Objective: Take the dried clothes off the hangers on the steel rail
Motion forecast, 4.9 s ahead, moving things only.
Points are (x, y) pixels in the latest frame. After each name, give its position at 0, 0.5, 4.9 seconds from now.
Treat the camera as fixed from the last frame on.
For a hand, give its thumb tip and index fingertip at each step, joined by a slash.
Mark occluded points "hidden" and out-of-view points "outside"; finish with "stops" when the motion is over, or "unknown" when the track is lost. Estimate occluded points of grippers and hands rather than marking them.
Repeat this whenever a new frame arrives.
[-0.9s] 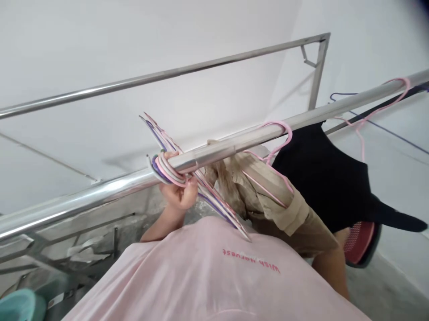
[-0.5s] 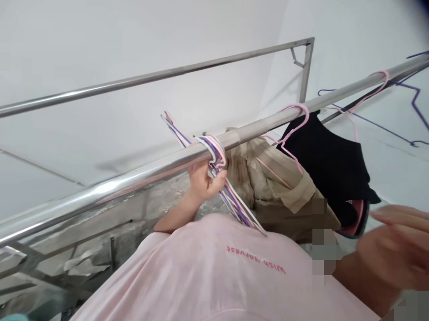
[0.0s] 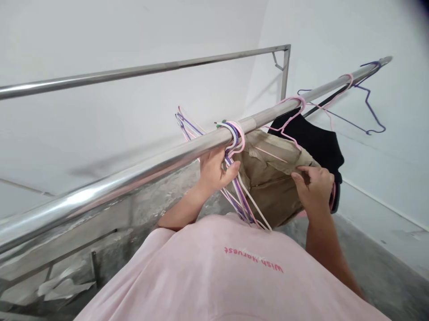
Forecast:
bunch of pink, white and purple hangers: (228, 169) (224, 163) (229, 152)
khaki shorts: (271, 178) (259, 171) (361, 169)
black top: (315, 145) (315, 145) (306, 156)
left hand: (238, 164)/(233, 148) (235, 160)/(227, 149) (238, 160)/(225, 151)
right hand: (292, 173)/(297, 170) (300, 148)/(307, 141) (343, 131)/(332, 141)

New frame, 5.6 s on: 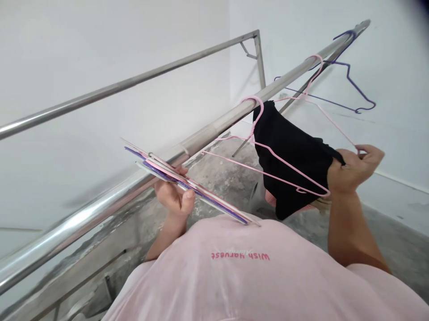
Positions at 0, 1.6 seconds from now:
bunch of pink, white and purple hangers: (184, 185) (262, 147)
black top: (292, 160) (318, 188)
pink hanger: (310, 107) (289, 105)
left hand: (192, 189)/(188, 175) (269, 131)/(260, 111)
right hand: (336, 156)/(332, 152) (311, 182)/(319, 173)

